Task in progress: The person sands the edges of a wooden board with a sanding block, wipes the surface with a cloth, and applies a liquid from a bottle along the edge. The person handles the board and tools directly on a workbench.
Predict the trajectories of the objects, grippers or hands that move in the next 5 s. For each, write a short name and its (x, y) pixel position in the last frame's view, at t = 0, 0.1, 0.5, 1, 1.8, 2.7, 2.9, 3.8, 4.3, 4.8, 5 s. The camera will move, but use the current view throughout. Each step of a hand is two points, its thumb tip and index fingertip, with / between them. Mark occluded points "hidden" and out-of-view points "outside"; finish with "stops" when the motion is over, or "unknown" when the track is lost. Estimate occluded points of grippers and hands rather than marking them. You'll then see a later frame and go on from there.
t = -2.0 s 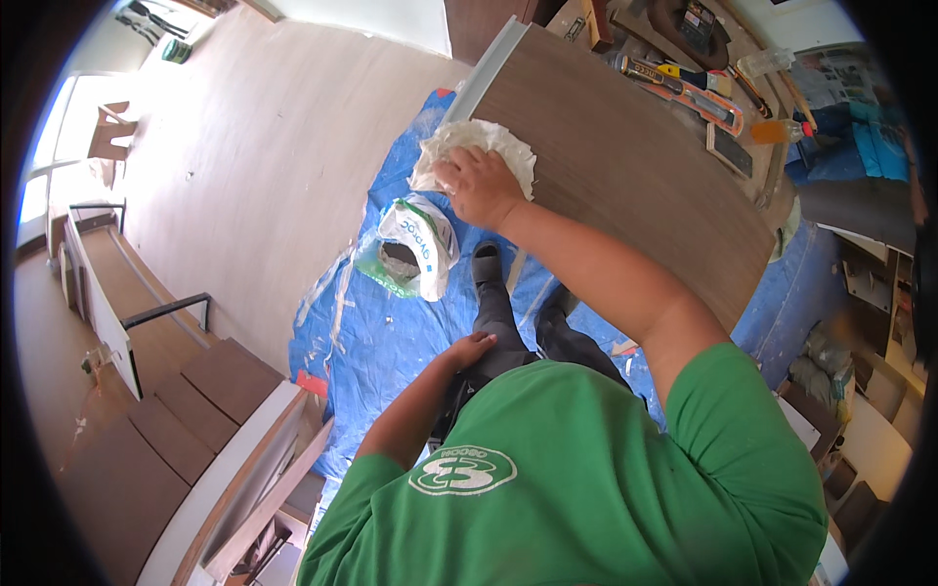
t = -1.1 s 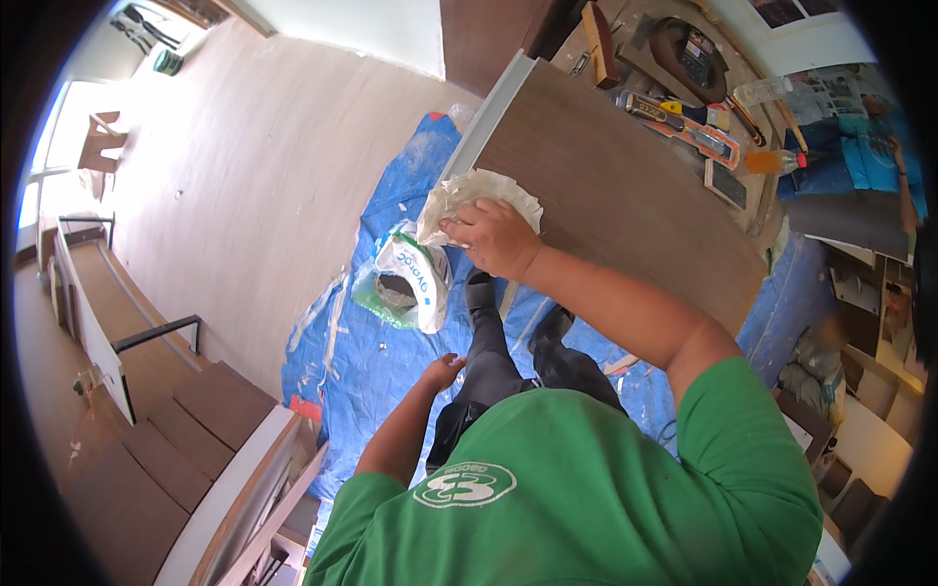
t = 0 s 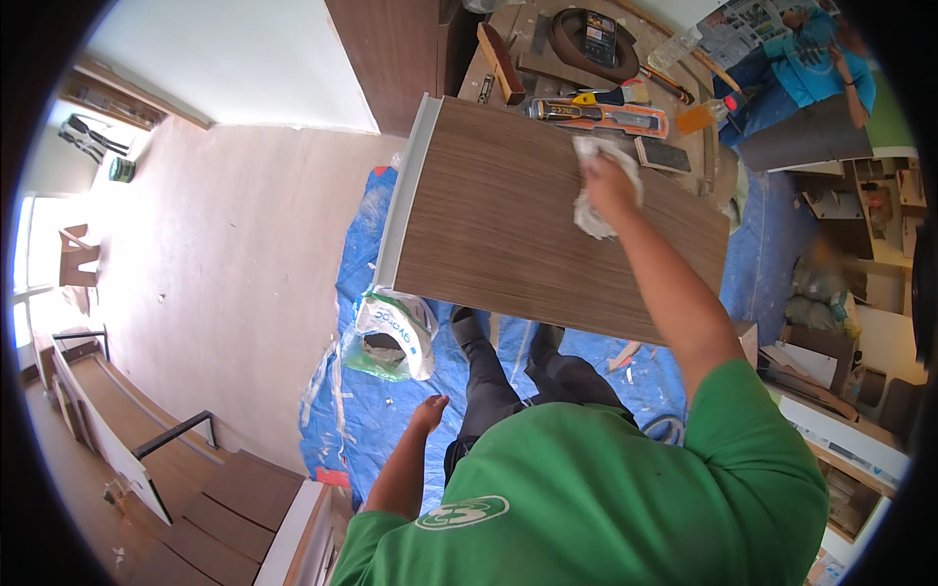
white wiping cloth: (605, 186) (547, 170) (472, 132) (497, 138) (604, 219) (554, 170) (522, 193) (453, 243) (698, 328) (607, 243) (698, 238)
left hand: (446, 395)/(441, 397) (447, 400)/(441, 402) (444, 408)/(440, 410) (447, 403)/(444, 404) (426, 384)/(425, 386) (443, 394)/(440, 395) (443, 410)/(438, 410) (435, 389)/(434, 391) (452, 370)/(449, 365) (511, 238)/(509, 212) (529, 246)/(521, 214)
right hand: (584, 166)/(585, 172) (521, 153)/(523, 144) (441, 120)/(449, 119) (471, 119)/(479, 121) (590, 200)/(592, 203) (524, 165)/(525, 168) (494, 185)/(499, 173) (409, 260)/(412, 219) (704, 307)/(713, 303) (580, 230)/(593, 199) (693, 208)/(706, 201)

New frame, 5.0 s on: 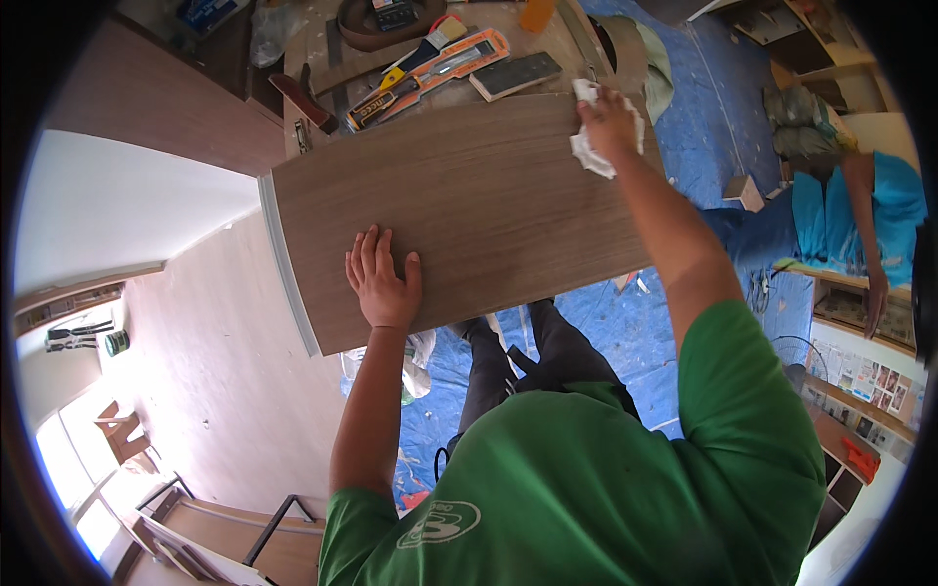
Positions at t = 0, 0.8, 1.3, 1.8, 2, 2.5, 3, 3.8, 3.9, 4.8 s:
white wiping cloth: (605, 130) (468, 154) (592, 135) (406, 161) (385, 169) (615, 160) (497, 143) (604, 179) (604, 175) (598, 135)
right hand: (578, 103)/(593, 87) (426, 159)/(426, 127) (560, 116)/(573, 94) (363, 169)/(367, 134) (347, 187)/(341, 153) (596, 135)/(609, 128) (426, 151)/(433, 113) (559, 159)/(571, 127) (555, 151)/(568, 120) (537, 142)/(542, 106)

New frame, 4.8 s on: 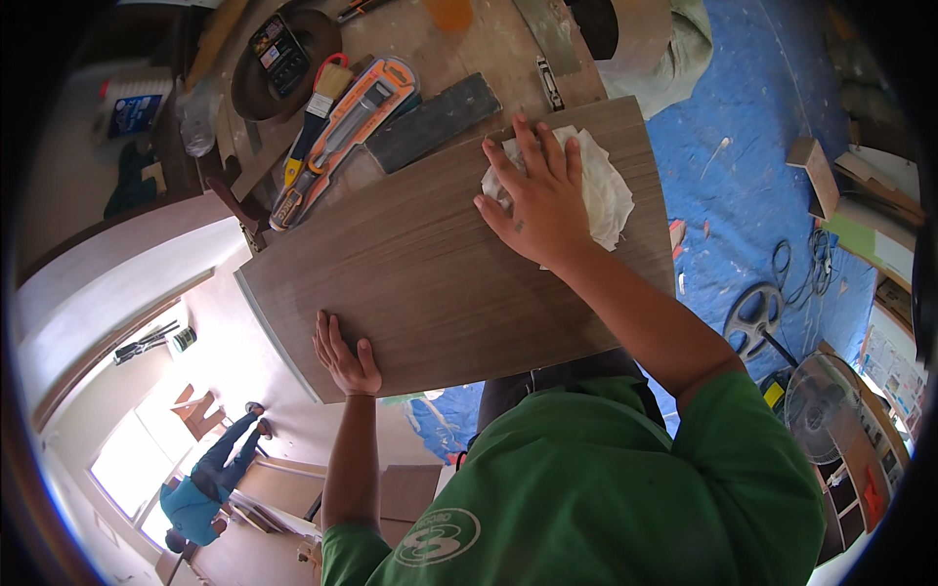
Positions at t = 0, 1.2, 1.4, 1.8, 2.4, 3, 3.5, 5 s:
white wiping cloth: (566, 188) (621, 222) (599, 230) (560, 210) (290, 211) (239, 185) (251, 184) (251, 184)
right hand: (486, 198)/(489, 145) (540, 229)/(563, 169) (557, 260)/(561, 204) (571, 230)/(559, 201) (329, 214)/(291, 219) (258, 198)/(243, 197) (332, 158)/(351, 156) outside

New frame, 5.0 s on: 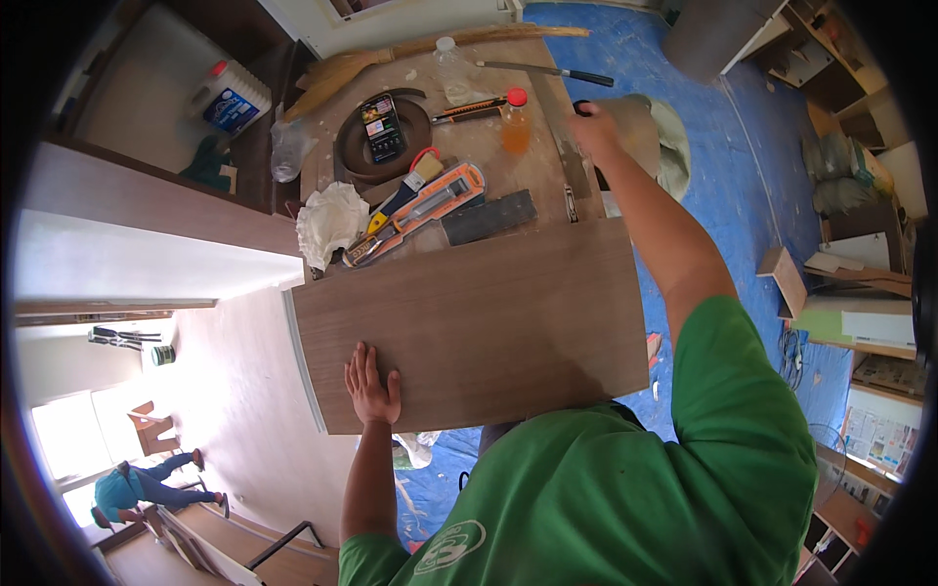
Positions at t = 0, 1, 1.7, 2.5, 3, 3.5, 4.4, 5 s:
wood-grain board with metal trim: (469, 330) (469, 330) (469, 330) (469, 330) (469, 330) (464, 318) (465, 324) (471, 302)
red-capped bottle of amber liquid: (514, 125) (514, 125) (514, 125) (517, 123) (671, 224) (665, 282) (662, 296) (712, 338)
black-handled metal file: (550, 70) (553, 76) (516, 64) (502, 63) (493, 63) stops
left hand: (394, 373)/(371, 347) (396, 382)/(370, 359) (395, 384)/(368, 361) (389, 378)/(364, 353) (373, 368)/(346, 348) (306, 342)/(293, 347) (302, 347)/(301, 349) (324, 335)/(316, 324)
right hand: (570, 118)/(579, 105) (592, 90)/(583, 82) (549, 65)/(539, 54) (513, 148)/(509, 113) (649, 218)/(662, 210) (642, 267)/(666, 258) (641, 283)/(666, 274) (687, 325)/(715, 314)

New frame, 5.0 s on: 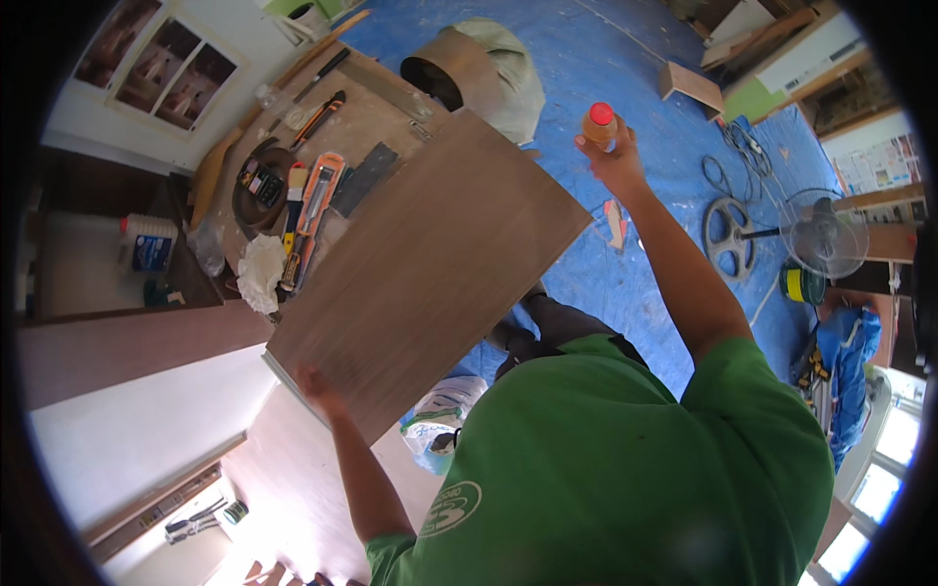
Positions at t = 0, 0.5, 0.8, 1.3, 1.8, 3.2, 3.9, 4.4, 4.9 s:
wood-grain board with metal trim: (421, 268) (448, 257) stops
red-capped bottle of amber liquid: (599, 127) (645, 193) (650, 161) (641, 170) (618, 185) (598, 205) (526, 109) (502, 116) (489, 117)
left hand: (315, 366)/(306, 363) (457, 261)/(448, 260) (460, 179)/(441, 171) (461, 159)/(427, 147) (459, 160)/(428, 146) (462, 162)/(428, 147) (465, 167)/(431, 149) stops
right hand: (580, 140)/(599, 117) (661, 198)/(652, 174) (684, 165)/(669, 134) (636, 171)/(638, 142) (615, 189)/(613, 157) (608, 167)/(593, 176) (536, 95)/(535, 95) (516, 90)/(506, 95) (502, 91)/(493, 97)

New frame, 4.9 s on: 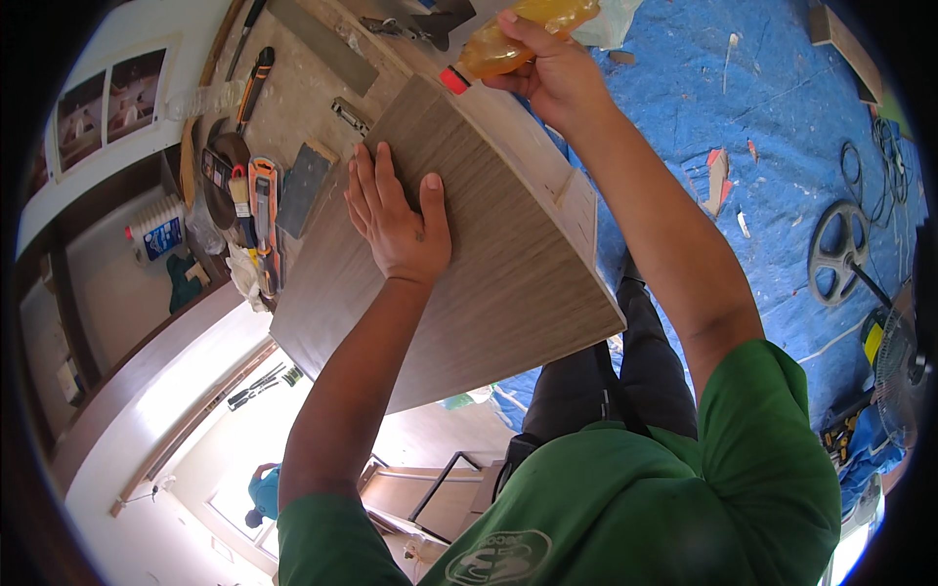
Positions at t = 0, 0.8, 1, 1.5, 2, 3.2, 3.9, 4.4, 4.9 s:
red-capped bottle of amber liquid: (517, 35) (502, 38) (499, 29) (488, 17) (493, 26) (492, 25) (495, 28) (488, 20) (483, 23)
right hand: (503, 18)/(498, 18) (482, 30)/(481, 26) (477, 24)/(476, 22) (465, 17)/(467, 13) (466, 24)/(468, 19) (481, 15)/(475, 15) (471, 19)/(468, 15) (468, 15)/(463, 11) (459, 15)/(460, 10)

